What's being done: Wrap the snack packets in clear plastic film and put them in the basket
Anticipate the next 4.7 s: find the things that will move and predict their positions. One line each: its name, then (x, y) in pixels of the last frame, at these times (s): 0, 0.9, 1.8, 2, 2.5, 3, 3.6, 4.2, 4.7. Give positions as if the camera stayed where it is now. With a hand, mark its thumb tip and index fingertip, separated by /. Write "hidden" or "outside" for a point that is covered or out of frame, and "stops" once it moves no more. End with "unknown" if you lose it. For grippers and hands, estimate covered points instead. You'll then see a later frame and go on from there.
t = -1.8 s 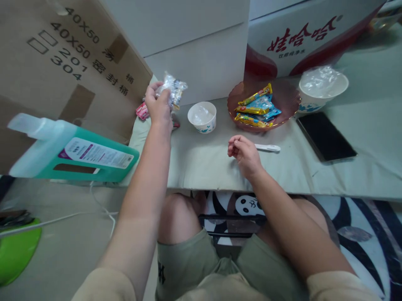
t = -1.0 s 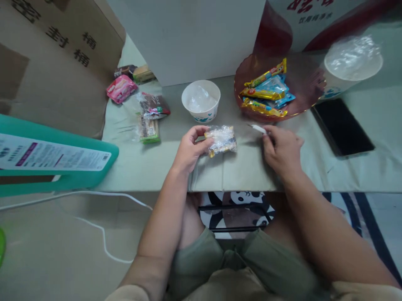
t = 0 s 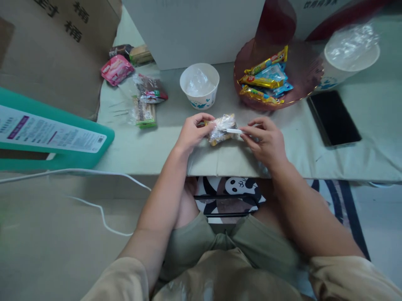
yellow snack packets with black stripe: (222, 130) (213, 131) (224, 136) (227, 132) (220, 136) stops
clear plastic film: (222, 127) (225, 132) (238, 134) (214, 129) (218, 127) (213, 123) (216, 127) (213, 123) (211, 125)
white utility knife: (242, 133) (271, 133) stops
left hand: (217, 126)/(214, 122) (224, 133)/(222, 136) (213, 129)/(209, 131) (198, 120)/(193, 122) (190, 117)/(188, 120) (196, 114)/(191, 119) (197, 120)/(193, 128) (195, 127)/(195, 129) (196, 120)/(195, 129)
right hand: (241, 133)/(238, 131) (226, 145)/(225, 125) (265, 136)/(262, 113) (241, 140)/(235, 128) (243, 131)/(236, 119) (230, 142)/(228, 132) (235, 148)/(229, 137) (233, 150)/(228, 138) (227, 164)/(224, 164)

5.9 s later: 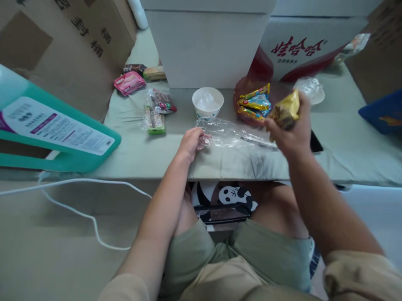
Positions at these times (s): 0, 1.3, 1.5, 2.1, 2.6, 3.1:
clear plastic film: (229, 135) (230, 159) (220, 158) (219, 154) (224, 164) (223, 165)
left hand: (205, 133)/(203, 135) (199, 151)/(194, 139) (187, 143)/(182, 138) (187, 145)/(179, 146) (185, 158)/(182, 163) (204, 168)/(201, 155)

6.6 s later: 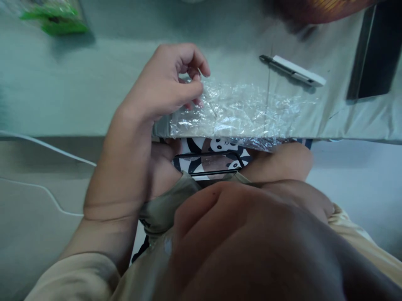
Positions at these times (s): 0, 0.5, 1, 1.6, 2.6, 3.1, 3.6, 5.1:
clear plastic film: (242, 113) (242, 117) (223, 113) (243, 88) (223, 61) (243, 64) (228, 82) (222, 73)
left hand: (202, 89)/(209, 80) (200, 90)/(207, 84) (205, 84)/(211, 65) (243, 43)/(231, 66) (207, 55)/(212, 41) (207, 61)/(220, 41) (204, 67)/(199, 49) (197, 43)/(196, 48)

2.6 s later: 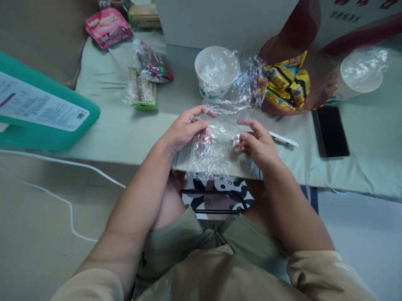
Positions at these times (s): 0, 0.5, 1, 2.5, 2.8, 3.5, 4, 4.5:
clear plastic film: (223, 127) (235, 129) (226, 137) (221, 134) (221, 140) (233, 130) (211, 58) hidden
left hand: (213, 125)/(217, 118) (213, 128)/(221, 118) (211, 130)/(209, 121) (208, 122)/(207, 122) (206, 128)/(205, 126) (237, 130)/(232, 128) (202, 71)/(207, 66) (226, 82)/(222, 83)
right hand: (236, 134)/(234, 125) (244, 133)/(238, 131) (254, 125)/(257, 114) (242, 134)/(239, 131) (241, 135)/(235, 139) (242, 133)/(233, 130) (238, 136)/(229, 137) (235, 134)/(229, 137)

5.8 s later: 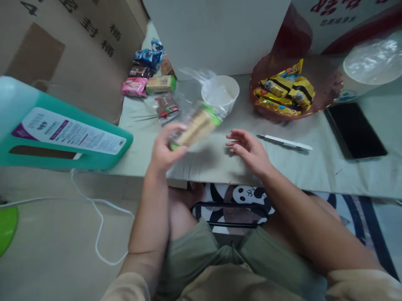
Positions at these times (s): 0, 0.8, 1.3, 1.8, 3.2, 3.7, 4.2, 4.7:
white utility knife: (285, 143) (285, 143) (285, 143) (285, 143) (285, 143) (272, 138) (250, 135) (244, 145)
green-edged cracker packets: (196, 128) (235, 155) (234, 156) (218, 154) (234, 145) (213, 128) (234, 125) (195, 112)
clear plastic film: (193, 107) (233, 134) (242, 146) (231, 144) (234, 140) (213, 125) (235, 127) (192, 110)
left hand: (184, 146)/(184, 130) (232, 165)/(221, 123) (225, 159)/(242, 152) (211, 159)/(213, 147) (236, 151)/(233, 135) (215, 136)/(209, 125) (237, 145)/(232, 135) (200, 124)/(189, 113)
right hand: (230, 146)/(228, 135) (240, 143)/(239, 125) (249, 135)/(256, 110) (264, 134)/(268, 116) (238, 153)/(230, 135) (272, 140)/(270, 138) (251, 138)/(247, 152) (246, 147)/(249, 154)

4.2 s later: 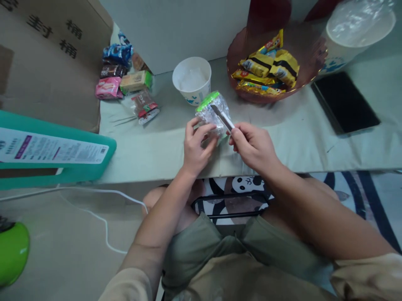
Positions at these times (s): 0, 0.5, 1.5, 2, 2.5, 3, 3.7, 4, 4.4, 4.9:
white utility knife: (229, 125) (228, 136) (254, 119) (260, 120) stops
green-edged cracker packets: (213, 116) (168, 108) (203, 131) (202, 131) (207, 133) (205, 130) (210, 123) (210, 122) (211, 120) (266, 53)
clear plastic film: (214, 118) (164, 106) (201, 132) (203, 133) (205, 150) (213, 149) (187, 127) (187, 129) (187, 139) (202, 137)
left hand: (219, 137)/(214, 127) (176, 120)/(163, 109) (166, 128)/(159, 125) (179, 139)/(181, 141) (173, 133)/(168, 142) (198, 144)/(190, 147) (164, 130)/(161, 142) (169, 138)/(166, 144) (172, 143)/(168, 149) (163, 130)/(160, 138)
right hand: (230, 127)/(229, 143) (230, 137)/(235, 145) (254, 124)/(248, 127) (234, 140)/(228, 140) (228, 147)/(226, 147) (212, 146)/(202, 140) (223, 134)/(211, 120) (221, 133)/(213, 122) (218, 131)/(216, 117) (264, 82)/(271, 53)

